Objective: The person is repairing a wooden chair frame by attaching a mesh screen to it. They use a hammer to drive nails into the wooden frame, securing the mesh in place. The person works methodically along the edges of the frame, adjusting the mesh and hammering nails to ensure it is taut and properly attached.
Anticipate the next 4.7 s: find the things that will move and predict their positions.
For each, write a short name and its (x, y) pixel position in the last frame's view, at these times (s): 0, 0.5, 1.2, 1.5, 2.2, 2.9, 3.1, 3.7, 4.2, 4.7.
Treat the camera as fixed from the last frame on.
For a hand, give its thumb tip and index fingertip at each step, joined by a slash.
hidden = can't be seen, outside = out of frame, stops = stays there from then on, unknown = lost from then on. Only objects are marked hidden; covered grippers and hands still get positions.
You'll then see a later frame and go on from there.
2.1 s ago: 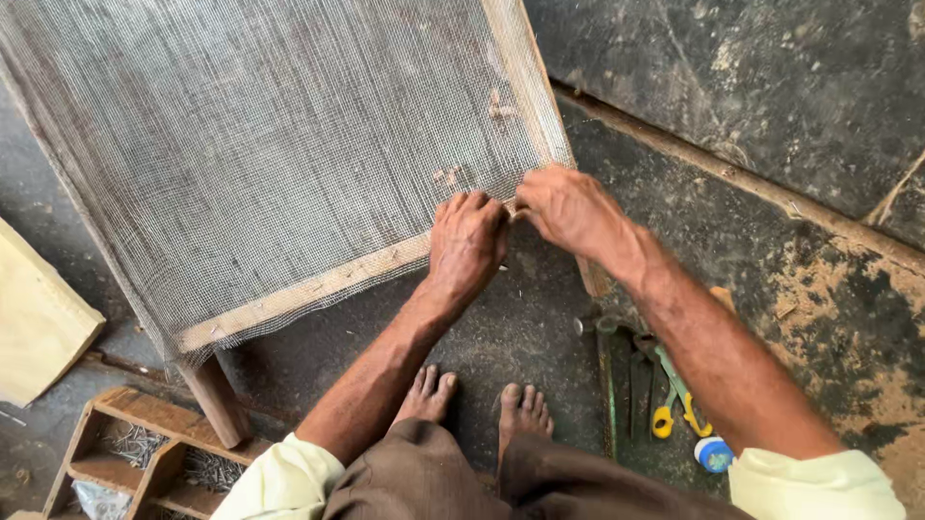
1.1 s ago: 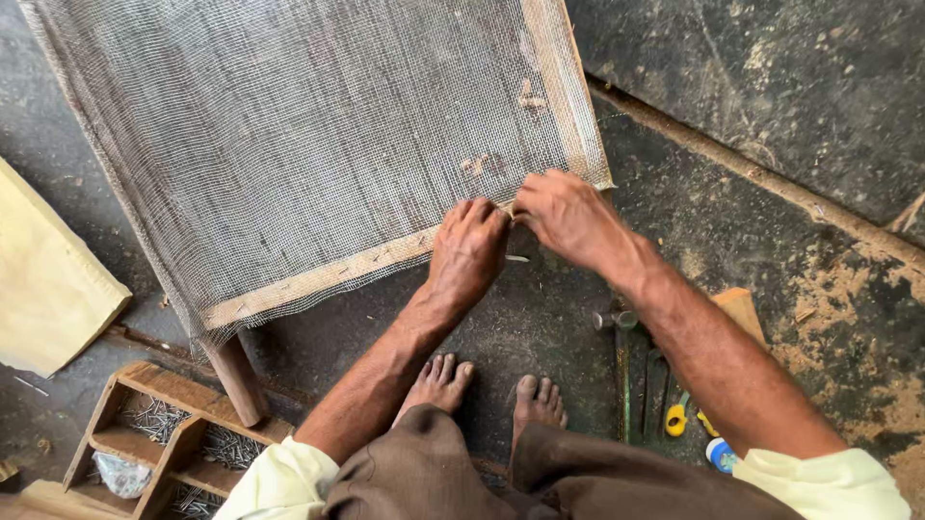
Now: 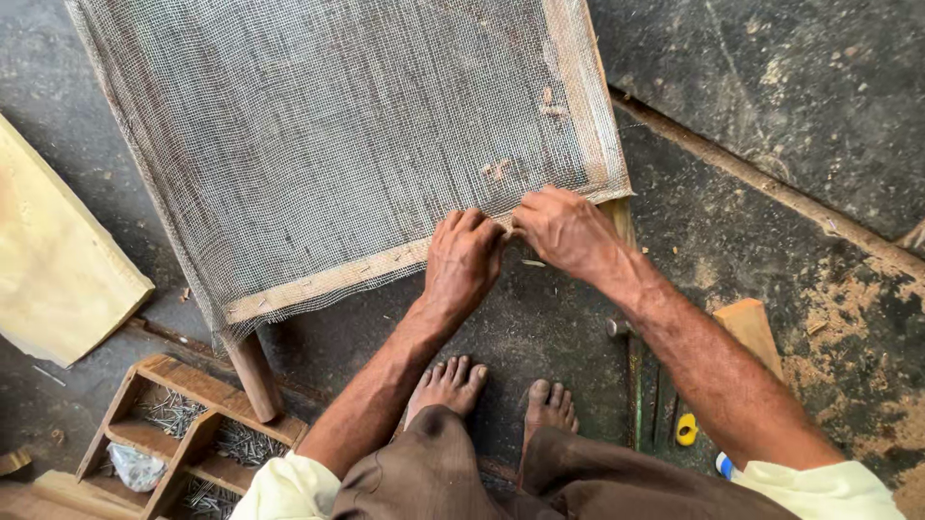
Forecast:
wire mesh screen: (354, 127) (383, 51) (361, 76) (368, 71) (310, 92) (374, 47) (351, 47) (357, 47) (350, 49) (368, 48)
left hand: (501, 240)/(496, 233) (490, 256)/(486, 232) (462, 232)/(462, 227) (458, 248)/(461, 241) (463, 247)/(459, 217) (460, 239)/(457, 211) (461, 235)/(451, 208) (468, 220)/(462, 211) (421, 241)/(419, 222) (430, 234)/(426, 227)
right hand: (523, 226)/(531, 226) (525, 238)/(511, 218) (490, 217)/(490, 208) (483, 233)/(486, 212) (491, 228)/(474, 211) (487, 227)/(478, 204) (492, 212)/(489, 192) (491, 209)/(499, 190) (441, 226)/(432, 215) (445, 228)/(444, 221)

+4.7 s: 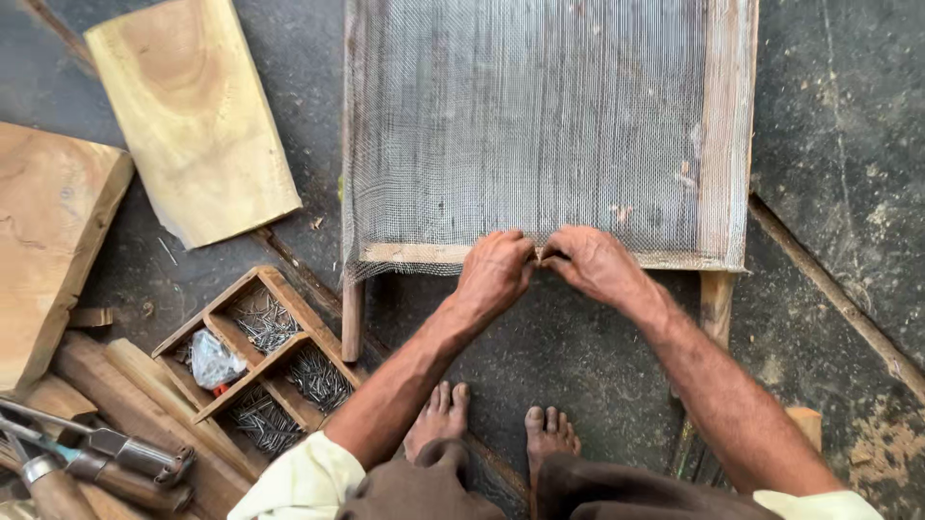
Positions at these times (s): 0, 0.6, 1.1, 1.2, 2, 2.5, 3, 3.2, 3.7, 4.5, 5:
wire mesh screen: (549, 98) (549, 108) (545, 106) (549, 93) (547, 67) (568, 65) (543, 85) (548, 89) (565, 89) (546, 92) (570, 92)
left hand: (531, 267)/(529, 259) (496, 279)/(500, 261) (494, 275)/(492, 263) (484, 281)/(479, 256) (457, 284)/(464, 267) (445, 300)/(449, 279) (443, 301)/(448, 281) (438, 300)/(439, 276) (426, 276)/(427, 259) (355, 274)/(349, 249) (380, 293)/(380, 271)
right hand: (547, 267)/(548, 260) (523, 274)/(521, 262) (514, 276)/(515, 260) (513, 276)/(511, 251) (493, 271)/(485, 265) (481, 288)/(470, 276) (464, 279)/(464, 270) (464, 284)/(465, 263) (450, 274)/(446, 262) (426, 278)/(420, 253) (427, 275)/(422, 265)

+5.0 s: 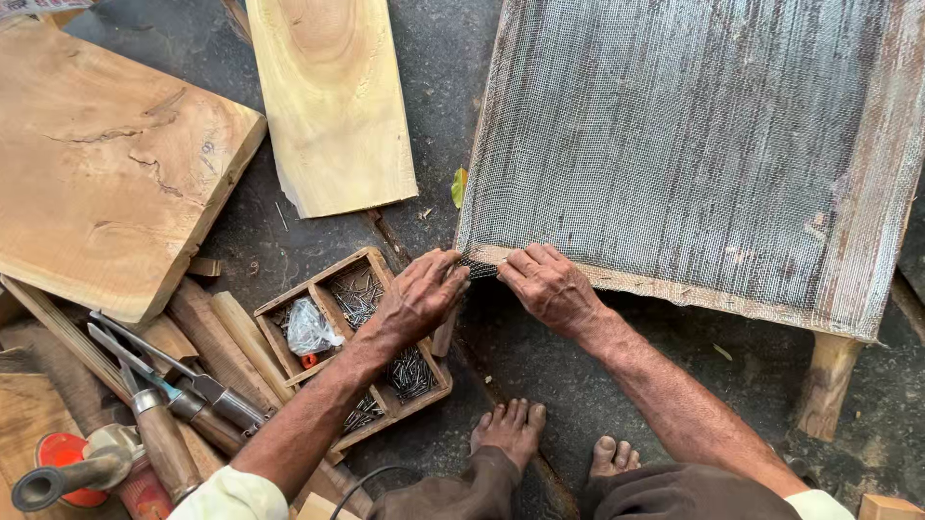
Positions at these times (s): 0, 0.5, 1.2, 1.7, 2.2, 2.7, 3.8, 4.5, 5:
wire mesh screen: (697, 118) (698, 124) (705, 122) (703, 128) (703, 129) (702, 129) (732, 57) (713, 17) outside
left hand: (459, 289)/(463, 267) (451, 281)/(461, 265) (439, 289)/(465, 268) (462, 284)/(469, 270) (471, 260)/(459, 257) (468, 278)/(460, 254) (474, 285)/(467, 265) (483, 270)/(455, 226) (480, 242)/(430, 203)
right hand: (510, 280)/(507, 269) (503, 280)/(510, 266) (496, 279)/(503, 269) (496, 280)/(497, 265) (496, 273)/(503, 267) (493, 277)/(500, 257) (497, 264)/(509, 265) (511, 265)/(518, 255) (508, 245)/(522, 247)

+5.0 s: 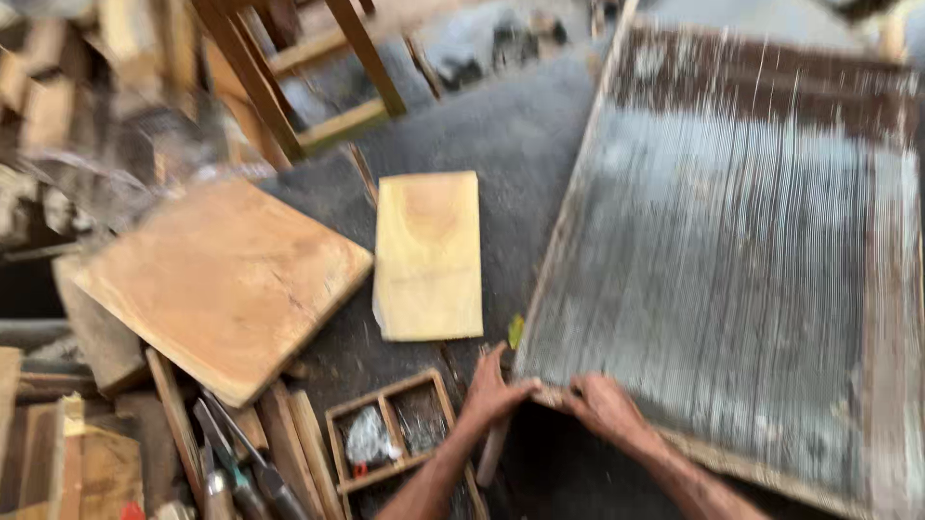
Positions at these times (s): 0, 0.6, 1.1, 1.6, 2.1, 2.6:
wire mesh screen: (737, 238) (734, 282) (755, 282) (746, 288) (757, 292) (783, 304)
left hand: (540, 387)/(500, 345) (523, 383)/(518, 371) (530, 367)/(516, 370) (538, 387)/(524, 358) (540, 404)/(540, 359) (542, 403)/(536, 360)
right hand: (565, 395)/(577, 400) (581, 406)/(592, 396) (587, 393)/(599, 397) (567, 395)/(588, 386) (574, 383)/(599, 391) (690, 437)/(705, 425)

